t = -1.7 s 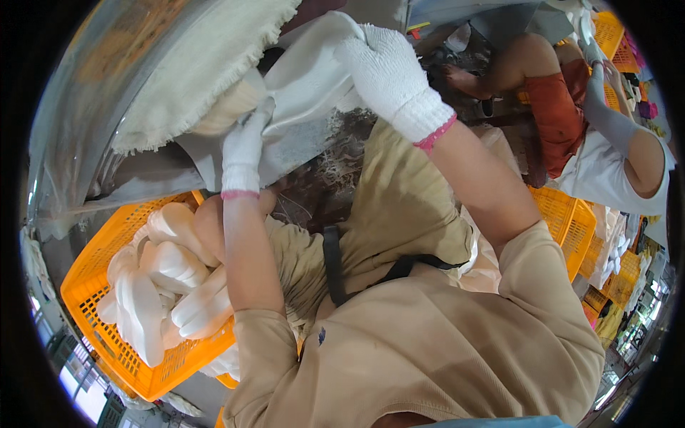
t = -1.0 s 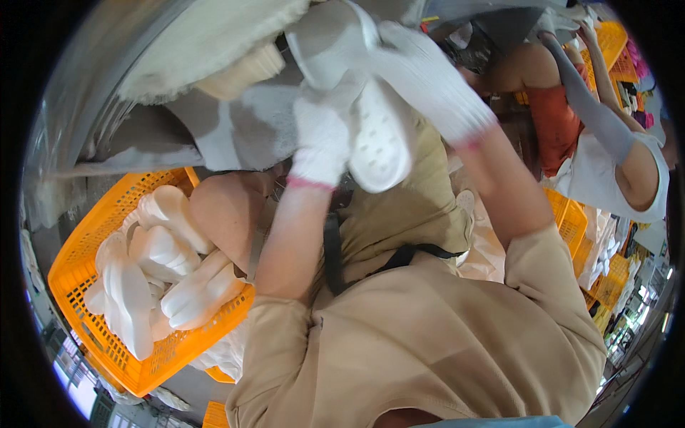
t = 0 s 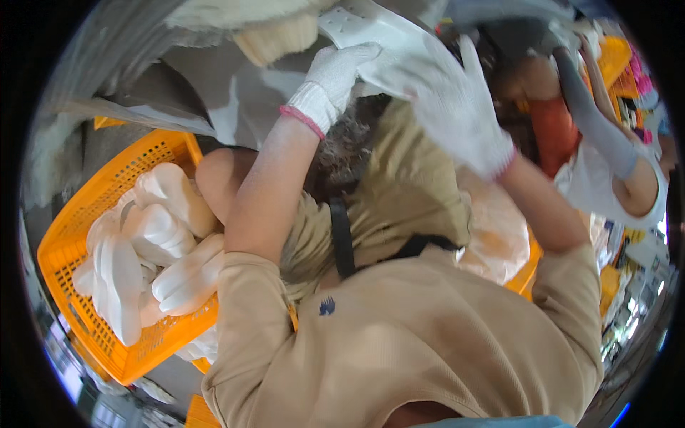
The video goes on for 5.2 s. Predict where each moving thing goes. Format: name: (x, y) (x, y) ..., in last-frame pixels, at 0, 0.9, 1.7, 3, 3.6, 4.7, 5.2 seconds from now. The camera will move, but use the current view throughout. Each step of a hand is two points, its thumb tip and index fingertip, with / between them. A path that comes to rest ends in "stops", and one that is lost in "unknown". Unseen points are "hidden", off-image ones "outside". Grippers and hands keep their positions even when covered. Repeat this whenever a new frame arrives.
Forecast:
white shoe sole: (387, 48) (308, 65) (333, 112) (328, 91) (482, 125) hidden hidden
white shoe sole: hidden hidden hidden hidden hidden (193, 280) (174, 335)
white shoe sole: (187, 270) (187, 270) (187, 270) (187, 270) (187, 270) (200, 231) (198, 227)
left hand: (374, 43)/(378, 45) (307, 54)/(302, 48) (277, 68)/(324, 66) (294, 53)/(315, 40) (292, 152)/(284, 145) (158, 286)/(152, 279) (187, 326)/(152, 309)
right hand: (416, 98)/(405, 73) (286, 77)/(306, 72) (331, 175)/(347, 139) (342, 143)/(352, 132) (471, 192)/(472, 172) (190, 254)/(188, 233) (252, 262)/(204, 205)

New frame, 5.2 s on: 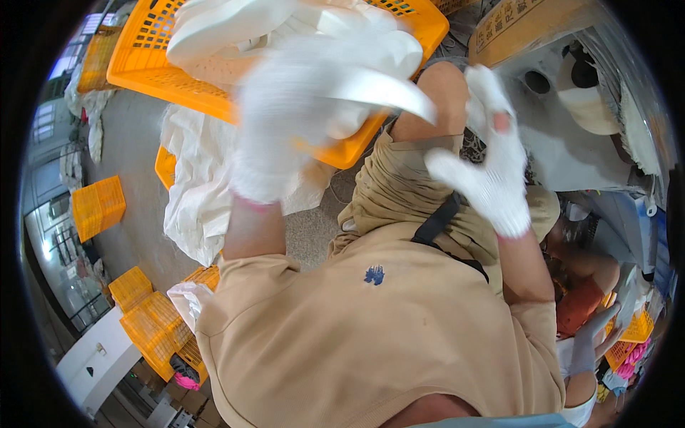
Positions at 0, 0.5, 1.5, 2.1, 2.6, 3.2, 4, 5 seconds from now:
white shoe sole: (359, 86) (558, 216) (550, 145) (584, 142) (575, 157) (547, 126) (530, 172) (545, 114)
left hand: (405, 104)/(397, 50) (569, 174)/(564, 173) (544, 149)/(540, 132) (571, 115)/(564, 116) (573, 156)/(566, 148) (541, 93)/(552, 105) (543, 104)/(548, 108) (535, 83)/(554, 101)
right hand: (438, 149)/(471, 86) (553, 263)/(559, 258) (594, 144)/(590, 149) (597, 171)/(598, 176) (576, 175)/(592, 168) (543, 139)/(553, 144) (549, 122)/(544, 124) (537, 117)/(550, 129)

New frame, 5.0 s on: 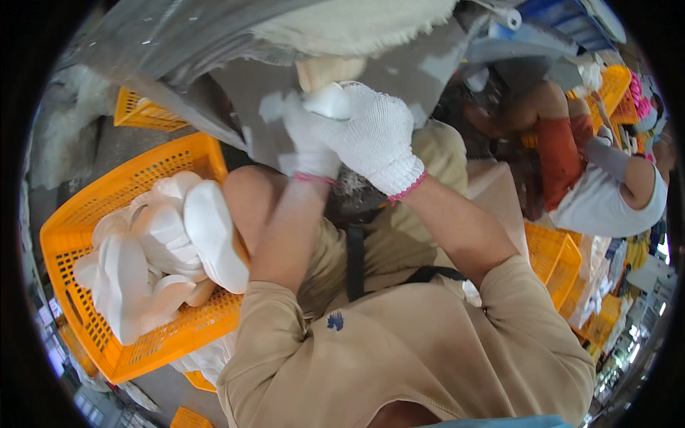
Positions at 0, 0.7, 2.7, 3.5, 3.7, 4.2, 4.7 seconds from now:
white shoe sole: (327, 102) (477, 148) hidden hidden hidden hidden hidden
white shoe sole: (215, 235) (215, 235) (347, 105) (344, 80) (381, 120) (352, 126) (334, 89)
left hand: (297, 85)/(327, 73) (326, 153)/(313, 136) (333, 129)/(303, 100) (327, 87)/(315, 79) (382, 107)/(372, 105) (298, 85)/(346, 76) (349, 74)/(344, 66)
right hand: (314, 129)/(342, 109) (478, 214)/(490, 192) (396, 55)/(398, 56) (406, 47)/(411, 53) (398, 69)/(407, 59) (359, 153)/(357, 142) (318, 104)/(337, 98)

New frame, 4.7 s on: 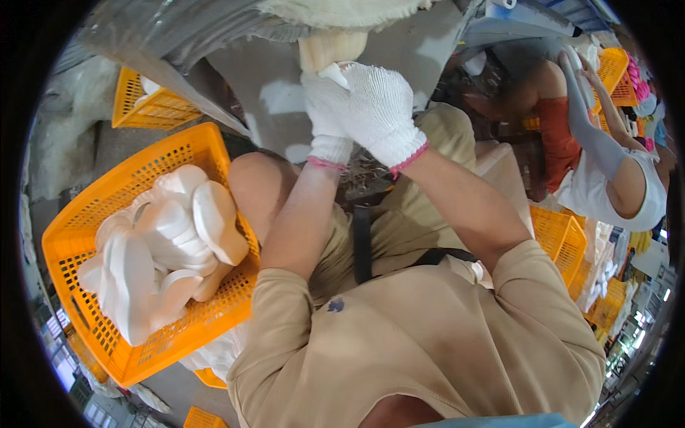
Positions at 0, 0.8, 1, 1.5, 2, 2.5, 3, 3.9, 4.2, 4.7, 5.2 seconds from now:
white shoe sole: (334, 75) (396, 143) (373, 148) (372, 133) (337, 98) (375, 129) hidden hidden hidden hidden hidden
white shoe sole: (128, 286) (128, 286) (128, 286) (128, 286) (128, 286) (128, 286) (124, 299) (432, 121) (424, 57) (371, 104) (403, 38)
left hand: (349, 58)/(343, 52) (298, 95)/(354, 81) (349, 90)/(309, 69) (312, 85)/(358, 83) (315, 74)/(333, 68) (301, 72)/(332, 67) (142, 266)/(111, 254) (379, 102)/(391, 101) (392, 43)/(406, 37) (359, 114)/(350, 97) (382, 36)/(372, 36)
right hand: (320, 89)/(338, 83) (400, 155)/(405, 127) (388, 125)/(374, 135) (381, 200)/(402, 164) (325, 119)/(353, 86) (336, 130)/(337, 114) (504, 179)/(516, 156) (497, 171)/(493, 155) (462, 102)/(458, 84) (394, 28)/(402, 32) (420, 42)/(430, 37)

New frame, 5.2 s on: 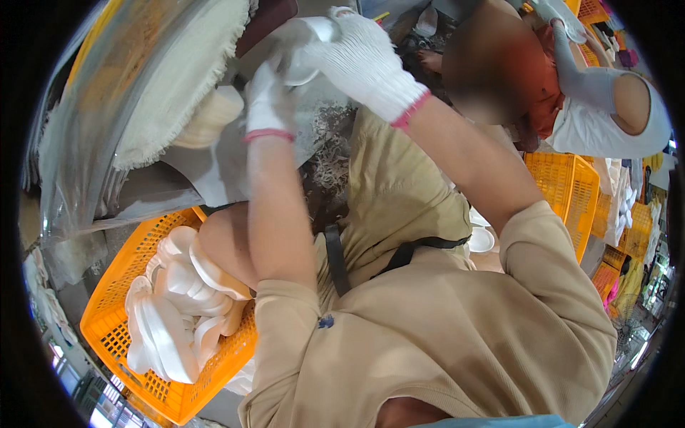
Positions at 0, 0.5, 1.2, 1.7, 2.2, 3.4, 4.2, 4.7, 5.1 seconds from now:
white shoe sole: (294, 51) (316, 83) (238, 137) (264, 172) (248, 155) (264, 157) (342, 167) (266, 112) (356, 192)
left hand: (287, 52)/(283, 52) (308, 65)/(317, 65) (228, 105)/(247, 87) (231, 114)/(257, 92) (227, 114)/(250, 98) (244, 105)/(253, 90) (281, 147)/(311, 127) (232, 95)/(241, 82) (340, 164)/(295, 112)
right hand: (309, 49)/(328, 33) (330, 119)/(320, 82) (253, 154)/(264, 133) (233, 161)/(240, 153) (258, 177)/(261, 142) (253, 178)/(273, 162) (403, 151)/(398, 129) (266, 97)/(259, 77) (365, 153)/(350, 137)

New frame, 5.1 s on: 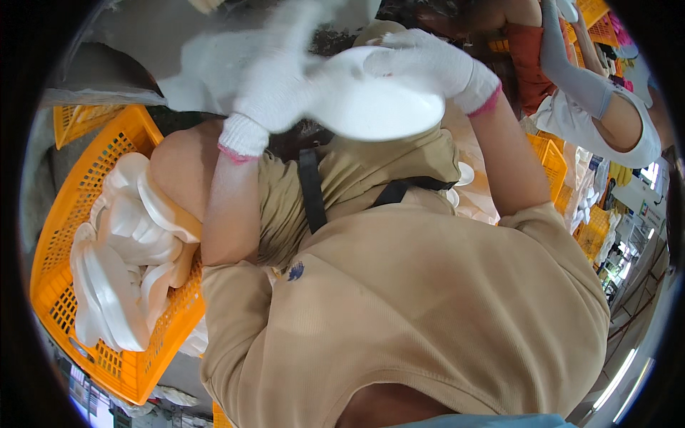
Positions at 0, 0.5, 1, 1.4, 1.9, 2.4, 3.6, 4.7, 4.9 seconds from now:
white shoe sole: (369, 96) (301, 74) (294, 77) (426, 37) hidden hidden hidden hidden hidden
white shoe sole: (115, 294) (115, 294) (115, 294) (115, 294) (92, 284) (106, 270) (278, 1) outside outside
left hand: (343, 72)/(303, 12) (204, 40)/(245, 11) (201, 41)/(230, 19) (219, 99)/(216, 98) (100, 276)/(79, 261) (94, 276)/(96, 246) (236, 39)/(213, 32) outside outside
right hand: (375, 66)/(358, 50) (305, 81)/(315, 45) (287, 87)/(315, 48) (467, 75)/(472, 42) (440, 69)/(438, 47) (409, 79)/(409, 57) outside outside (364, 48)/(337, 29)

